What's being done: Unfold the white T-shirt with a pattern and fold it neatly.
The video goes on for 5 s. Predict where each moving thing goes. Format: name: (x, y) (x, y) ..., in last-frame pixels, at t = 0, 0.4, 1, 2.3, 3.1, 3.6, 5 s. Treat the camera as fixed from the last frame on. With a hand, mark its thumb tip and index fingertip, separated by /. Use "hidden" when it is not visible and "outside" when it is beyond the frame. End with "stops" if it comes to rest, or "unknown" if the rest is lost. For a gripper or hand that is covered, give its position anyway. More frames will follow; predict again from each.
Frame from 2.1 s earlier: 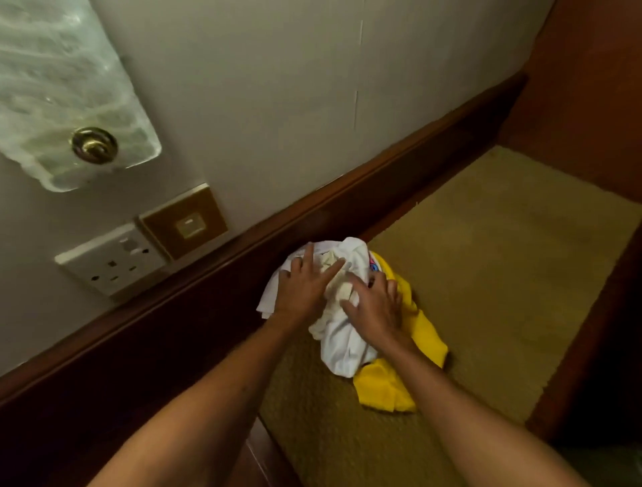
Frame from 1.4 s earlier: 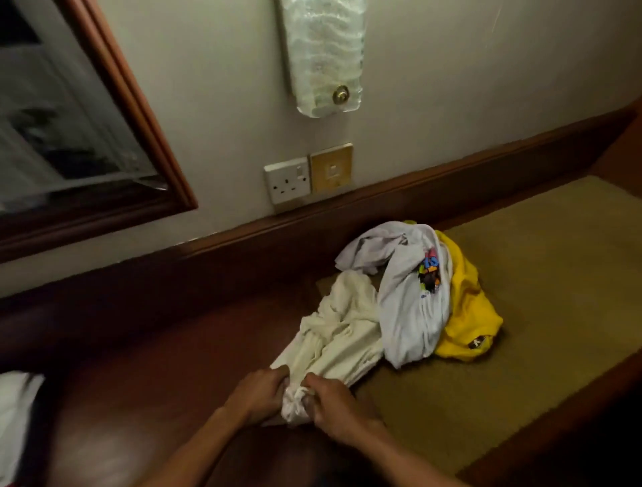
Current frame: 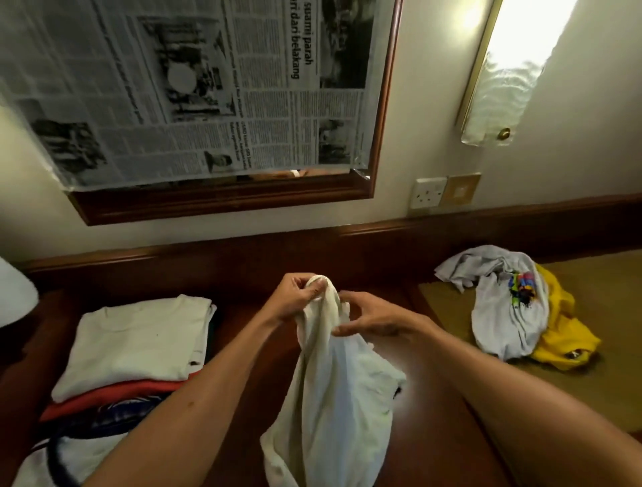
cream-white patterned T-shirt: (331, 397) (333, 352) (324, 312) (326, 383) (309, 362) (320, 408) outside
left hand: (324, 282)/(330, 292) (298, 291)/(301, 282) (241, 284)/(255, 271) unknown
right hand: (331, 331)/(323, 304) (371, 249)/(375, 247) (385, 326)/(401, 315) (369, 341)/(362, 338) (426, 398)/(410, 388) outside/(449, 469) outside

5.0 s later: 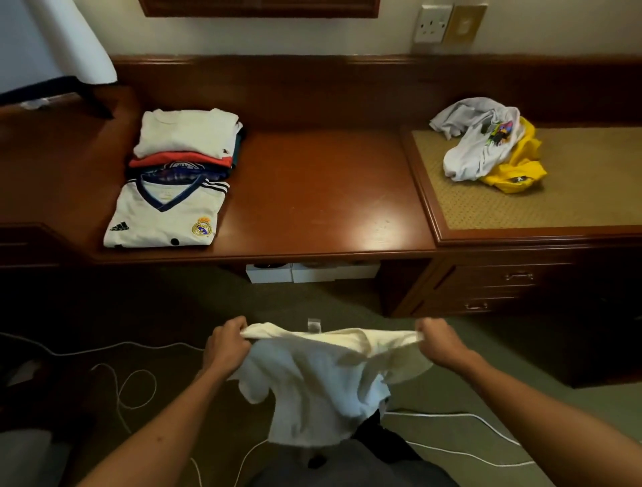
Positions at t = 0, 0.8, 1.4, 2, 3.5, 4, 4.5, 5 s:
cream-white patterned T-shirt: (323, 377) (343, 295) (314, 215) (322, 220) (333, 178) (331, 179) (335, 197) (336, 194)
left hand: (249, 339)/(251, 336) (224, 258)/(240, 253) (178, 151)/(185, 113) (155, 147)/(183, 137) (258, 137)/(263, 122) (310, 140)/(298, 129) (321, 197)/(314, 198) (340, 220)/(322, 198)
right hand: (427, 341)/(419, 342) (471, 259)/(441, 243) (456, 157)/(451, 116) (486, 151)/(453, 100) (393, 134)/(393, 119) (354, 135)/(357, 126) (392, 212)/(394, 201) (428, 215)/(437, 211)

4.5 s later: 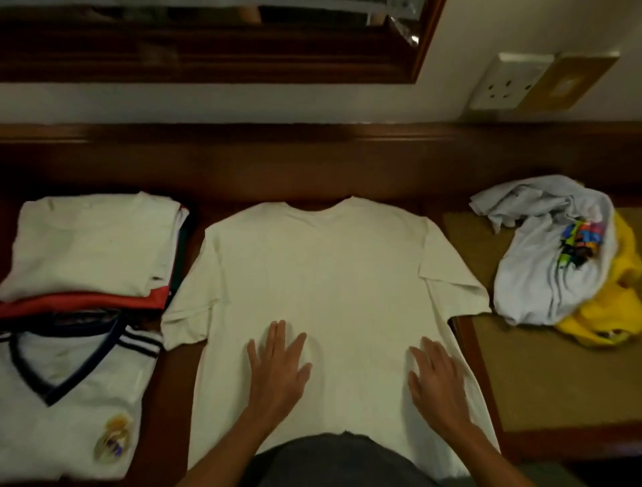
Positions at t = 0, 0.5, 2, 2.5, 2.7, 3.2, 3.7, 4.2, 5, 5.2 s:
cream-white patterned T-shirt: (329, 326) (330, 341) (326, 295) (338, 283) (348, 273) (340, 287) (356, 338) (326, 340) (299, 278) (285, 297)
light grey T-shirt with colorful print: (552, 249) (552, 249) (576, 231) (541, 234) stops
left hand: (307, 363)/(296, 345) (336, 423)/(307, 373) (441, 270)/(422, 273) (477, 231)/(475, 232) (485, 213)/(482, 213) (475, 267)/(464, 242) (320, 333)/(301, 315) (180, 362)/(176, 350) (172, 314)/(171, 316) (150, 301)/(150, 297)
right hand: (414, 380)/(417, 356) (471, 401)/(484, 391) (563, 278)/(556, 273) (478, 279)/(477, 279) (491, 280)/(495, 277) (498, 285)/(508, 270) (413, 311)/(405, 284) (278, 352)/(280, 328) (206, 293)/(212, 297) (167, 258)/(167, 262)

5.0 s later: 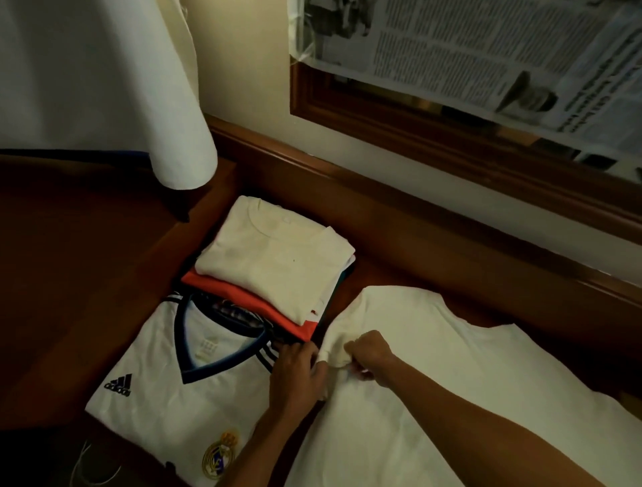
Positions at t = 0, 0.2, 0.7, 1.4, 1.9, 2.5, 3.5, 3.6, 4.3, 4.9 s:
cream-white patterned T-shirt: (451, 387) (442, 407) (411, 402) (436, 406) (446, 433) (453, 484) (437, 475) (427, 456) (433, 448) (464, 480)
left hand: (321, 357)/(317, 357) (312, 337)/(315, 333) (283, 339)/(282, 329) (417, 331)/(416, 312) (408, 366)/(402, 340) outside (297, 401)/(323, 395) (290, 392)/(315, 388) (320, 365)/(322, 365) (395, 393)/(389, 390)
right hand: (349, 348)/(351, 354) (338, 302)/(337, 306) (306, 261)/(300, 264) (500, 352)/(507, 341) (517, 426)/(524, 405) outside outside outside outside outside

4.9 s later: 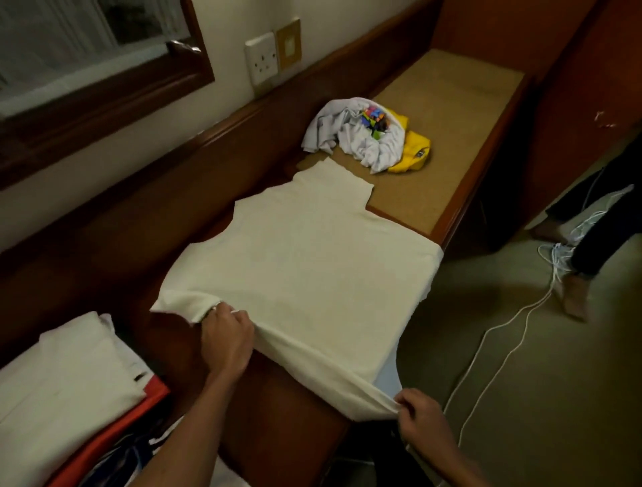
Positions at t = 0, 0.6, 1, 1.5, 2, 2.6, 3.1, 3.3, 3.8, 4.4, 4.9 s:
cream-white patterned T-shirt: (306, 281) (330, 266) (332, 266) (347, 269) (338, 264) (315, 247) (310, 244) (309, 238) (309, 240) (308, 246) (309, 249)
left hand: (235, 312)/(234, 316) (302, 292)/(296, 277) (365, 378)/(353, 390) (359, 399)/(350, 390) (279, 325)/(275, 320) (246, 245)/(249, 240) (254, 221)/(259, 221) (262, 207)/(263, 217) (210, 263)/(210, 254) (211, 264)/(199, 263) (210, 271)/(203, 264)
right hand: (400, 410)/(393, 412) (413, 365)/(401, 356) (402, 357)/(403, 356) (389, 333)/(389, 337) (305, 260)/(304, 252) (299, 250)/(291, 245) (307, 251)/(308, 250) (300, 251)/(297, 251) (279, 305)/(258, 297) (288, 323)/(273, 316) (288, 325)/(271, 317)

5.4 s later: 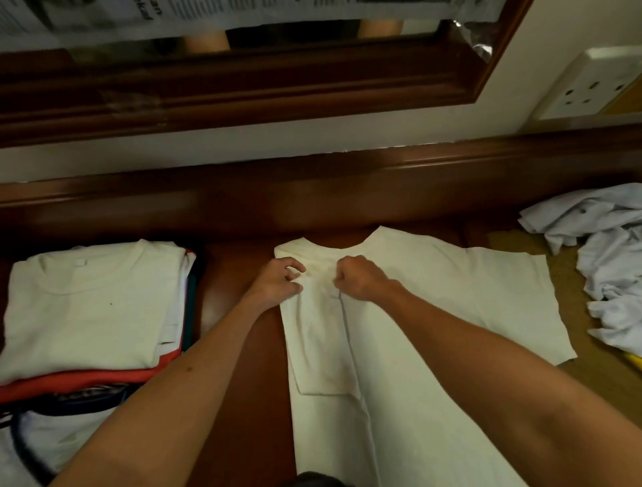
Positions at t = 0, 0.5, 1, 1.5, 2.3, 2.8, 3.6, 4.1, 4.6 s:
cream-white patterned T-shirt: (401, 356) (402, 353) (402, 352) (412, 352) (421, 418) (423, 458) (431, 392) (432, 394) (383, 428)
left hand: (300, 289)/(305, 275) (295, 290)/(301, 274) (299, 286)/(304, 270) (289, 291)/(292, 271) outside outside (562, 393)/(542, 372) (540, 343)/(524, 339) (409, 360)/(408, 371)
right hand: (338, 278)/(342, 278) (333, 278)/(344, 281) (341, 278)/(345, 278) (341, 408)/(342, 386) outside outside outside outside outside

